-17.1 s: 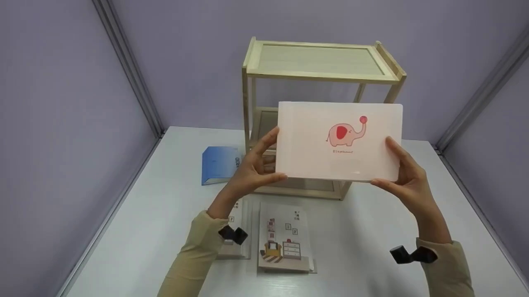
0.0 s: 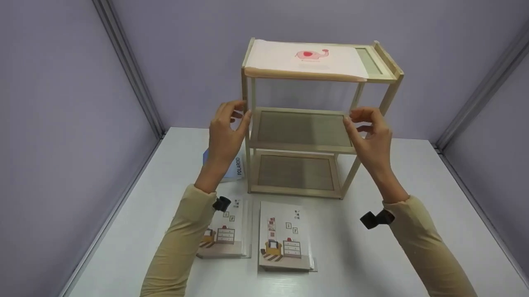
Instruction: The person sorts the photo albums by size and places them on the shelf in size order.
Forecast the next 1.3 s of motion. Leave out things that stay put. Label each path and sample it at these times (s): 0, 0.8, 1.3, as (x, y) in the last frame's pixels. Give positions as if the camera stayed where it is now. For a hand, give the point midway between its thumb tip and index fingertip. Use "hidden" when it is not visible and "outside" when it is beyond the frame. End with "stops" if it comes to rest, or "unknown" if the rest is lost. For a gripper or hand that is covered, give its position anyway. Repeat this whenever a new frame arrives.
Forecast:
left hand: (250, 107) (255, 120) (256, 126)
right hand: (349, 117) (344, 127) (340, 133)

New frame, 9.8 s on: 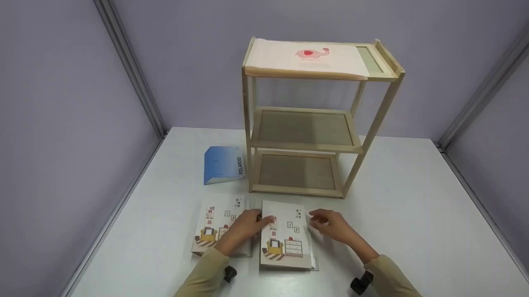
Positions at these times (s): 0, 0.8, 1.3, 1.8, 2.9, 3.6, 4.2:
white photo album with room illustration: (287, 234) (289, 234) (290, 231) (290, 229) (290, 222) (292, 216) (291, 214)
left hand: (270, 218) (273, 218) (276, 213) (282, 215) (274, 215) stops

